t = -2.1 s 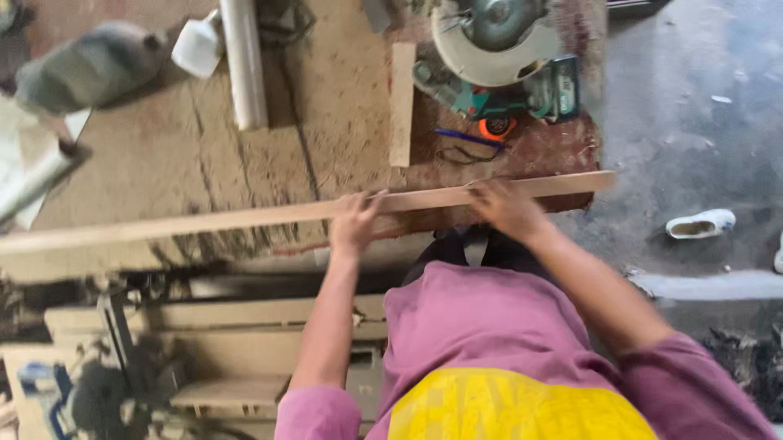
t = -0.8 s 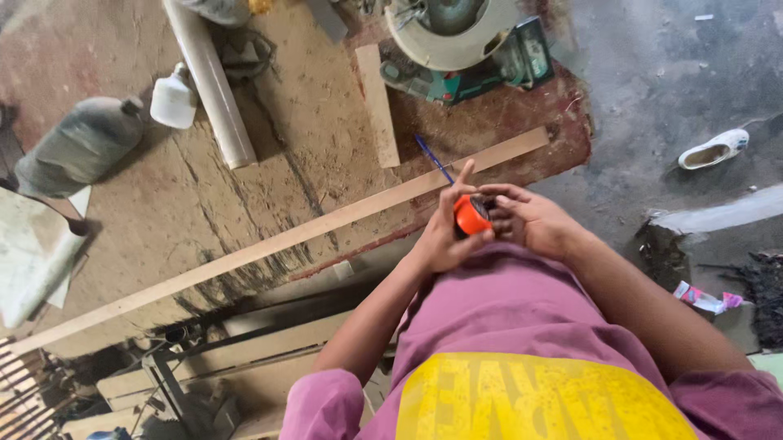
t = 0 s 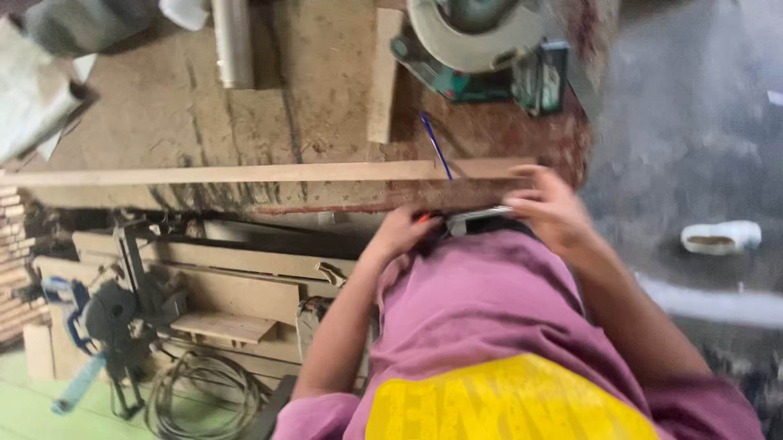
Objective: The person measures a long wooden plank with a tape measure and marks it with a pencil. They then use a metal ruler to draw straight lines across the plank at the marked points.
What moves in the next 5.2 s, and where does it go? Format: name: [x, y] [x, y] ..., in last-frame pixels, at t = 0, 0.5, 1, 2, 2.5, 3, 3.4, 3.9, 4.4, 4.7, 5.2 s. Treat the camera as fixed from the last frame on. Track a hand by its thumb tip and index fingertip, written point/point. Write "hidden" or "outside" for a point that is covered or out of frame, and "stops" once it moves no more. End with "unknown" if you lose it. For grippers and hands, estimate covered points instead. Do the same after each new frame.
orange tape measure with black blade: [425, 221] [328, 190] [319, 176] [350, 188] [350, 195] [295, 177] [315, 180] [312, 164] [321, 174] stops
blue pen: [437, 145] [437, 145] [437, 145] [437, 145] [437, 145] [437, 145] [437, 145] [422, 128] [512, 118] [538, 174] [557, 157]
left hand: [438, 222]/[432, 209] [336, 193]/[328, 194] [338, 177]/[318, 180] [382, 164]/[392, 176] [382, 195]/[382, 199] [328, 177]/[326, 182] [341, 182]/[334, 183] [331, 164]/[323, 165] [341, 176]/[333, 177] stops
right hand: [515, 207]/[515, 178] [561, 162]/[568, 158] [539, 166]/[553, 152] [383, 195]/[395, 167] [430, 175]/[422, 169] [538, 174]/[534, 179] [530, 163]/[548, 171] [418, 134]/[442, 122] [498, 141]/[495, 132] [536, 186]/[546, 162] [555, 148]/[580, 132]

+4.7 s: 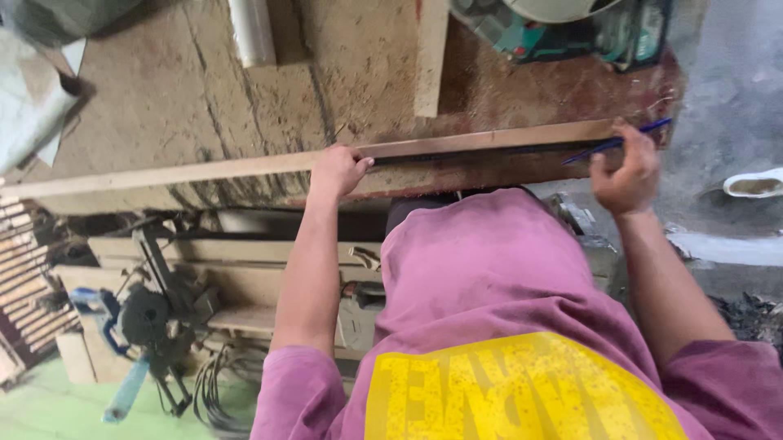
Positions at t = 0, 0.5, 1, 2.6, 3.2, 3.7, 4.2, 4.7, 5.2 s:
orange tape measure with black blade: [360, 161] [363, 159] [364, 158] [305, 157] [307, 162] [308, 162] [309, 161] [315, 157] [316, 154]
blue pen: [618, 141] [647, 120] [642, 109] hidden [521, 137] [446, 112] [374, 112] [374, 132] [346, 96]
blue pen cap: hidden hidden hidden hidden hidden hidden [374, 108] [396, 117] [366, 83]
left hand: [374, 159]/[363, 161] [374, 158]/[366, 162] [376, 156]/[366, 158] [315, 156]/[294, 150] [316, 164]/[296, 159] [317, 161]/[298, 157] [322, 161]/[296, 152] [324, 158]/[298, 146] [324, 156]/[296, 144]
right hand: [603, 152]/[619, 124] [630, 107]/[666, 85] [617, 111]/[665, 86] unknown

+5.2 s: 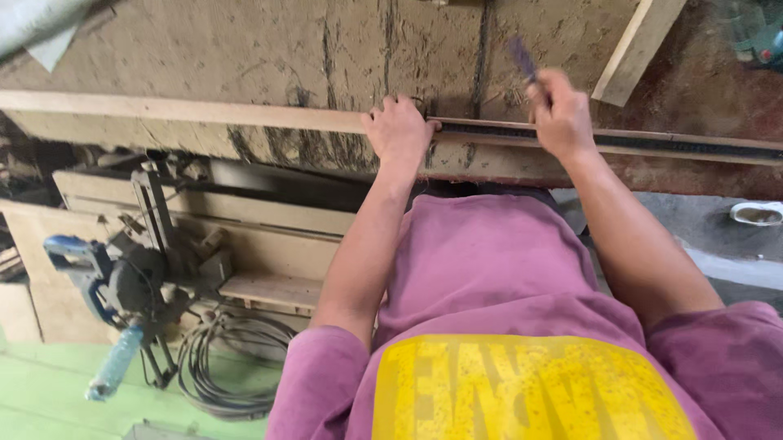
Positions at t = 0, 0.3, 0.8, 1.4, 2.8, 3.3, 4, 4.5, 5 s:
orange tape measure with black blade: [427, 125] [424, 129] [424, 127] [429, 126] [427, 126] [425, 126] [432, 119] [340, 125] [167, 113]
blue pen: [529, 67] [531, 61] [537, 136] [511, 157] [505, 161] [506, 159] [570, 159] [644, 168] [518, 157]
blue pen cap: [521, 54] [523, 45] [561, 89] stops
left hand: [438, 128]/[404, 108] [434, 130]/[403, 118] [433, 129]/[405, 109] [436, 129]/[406, 111] [435, 127]/[406, 109] [435, 128]/[404, 108] [439, 121]/[431, 115] [352, 128]/[339, 121] [193, 118]/[183, 110]
right hand: [529, 82]/[529, 76] [521, 68]/[539, 73] [512, 121]/[517, 113] [481, 144]/[489, 137] [472, 149]/[493, 148] [470, 149]/[492, 148] [536, 134]/[537, 122] [597, 167]/[601, 153] [486, 135]/[508, 119]

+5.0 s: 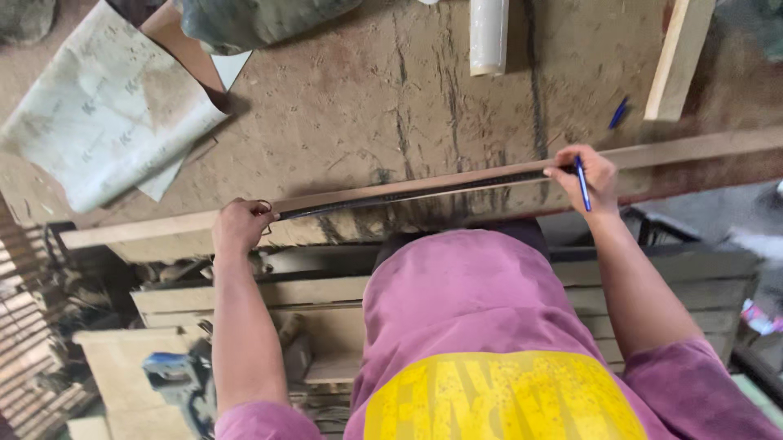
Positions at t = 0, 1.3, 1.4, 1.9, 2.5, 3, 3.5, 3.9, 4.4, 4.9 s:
long wooden plank: [459, 182] [459, 182] [459, 182] [459, 182] [459, 182] [459, 182] [459, 182] [459, 182] [526, 188] [617, 183]
orange tape measure with black blade: [263, 216] [256, 211] [254, 211] [253, 209] [254, 222] [252, 223] [253, 222] [255, 223] [257, 225] [304, 222]
blue pen: [582, 183] [525, 193] [518, 196] [516, 201] [509, 215] [500, 228] [505, 224] [507, 221] [485, 212] [543, 218]
left hand: [277, 216]/[266, 211] [269, 209]/[256, 208] [266, 210]/[256, 208] [266, 207]/[254, 206] [265, 219]/[255, 215] [263, 226]/[252, 222] [264, 224]/[252, 219] [267, 225]/[255, 220] [266, 224]/[253, 221] [314, 223]/[302, 219]
right hand: [545, 171]/[561, 153] [507, 196]/[520, 168] [499, 201]/[511, 171] [505, 185]/[510, 178] [506, 203]/[507, 188] [499, 211]/[503, 197] [504, 209]/[506, 197] [505, 208]/[509, 193] [476, 207]/[478, 179] [537, 205]/[524, 181]

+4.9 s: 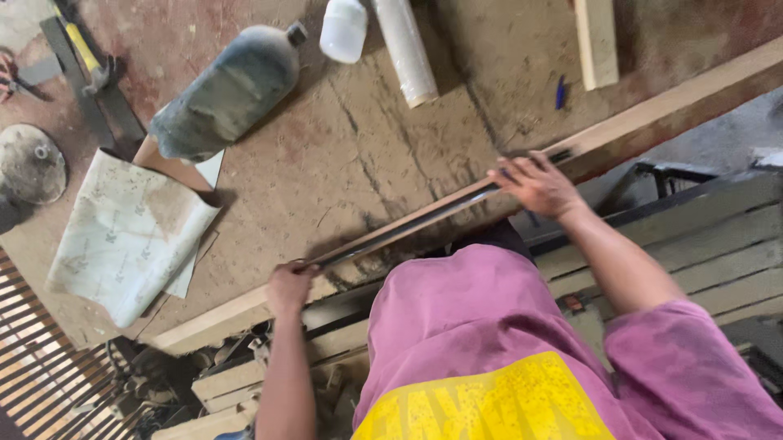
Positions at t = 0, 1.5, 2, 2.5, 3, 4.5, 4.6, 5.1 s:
long wooden plank: [569, 147] [576, 104] [538, 119] [542, 121] [579, 107] stops
orange tape measure with black blade: [303, 269] [373, 229] [372, 218] [377, 220] [374, 229] [377, 223] [378, 224] [382, 227]
blue pen: [522, 199] [595, 138] [576, 138] [515, 177] [550, 158] [450, 216] [447, 211] [453, 217]
left hand: [316, 267]/[306, 266] [381, 223]/[368, 225] [381, 214]/[366, 217] [386, 211]/[365, 211] [383, 227]/[369, 233] [383, 221]/[367, 222] [384, 222]/[368, 223] [389, 226]/[373, 226]
right hand: [513, 188]/[493, 171] [577, 127]/[582, 100] [552, 130]/[551, 103] [499, 164]/[476, 148] [535, 158]/[521, 132] [425, 219]/[420, 214] [425, 218]/[421, 214] [430, 228]/[432, 218]

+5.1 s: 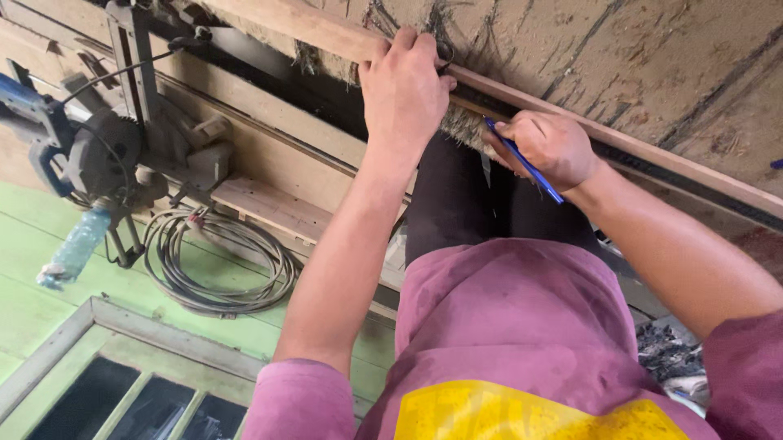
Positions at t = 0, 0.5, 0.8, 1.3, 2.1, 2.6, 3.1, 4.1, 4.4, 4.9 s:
orange tape measure with black blade: [442, 76] [441, 80] [441, 78] [443, 76] [440, 56] [443, 47] [583, 96] outside outside outside
blue pen: [525, 161] [518, 161] [519, 161] [520, 156] [550, 130] [566, 132] [675, 184] [533, 188] [515, 164] [531, 167]
left hand: [450, 83]/[435, 61] [450, 87]/[431, 65] [450, 86]/[431, 66] [449, 82]/[434, 62] [451, 66]/[434, 46] [461, 56]/[442, 36] [591, 104]/[592, 85] [228, 5]/outside outside outside
right hand: [486, 140]/[506, 135] [488, 134]/[514, 139] [484, 136]/[509, 137] [487, 134]/[515, 135] [525, 130]/[533, 101] [578, 125]/[555, 94] [693, 175]/[677, 143] [546, 174]/[556, 150] [530, 156]/[542, 123] [534, 154]/[552, 138]

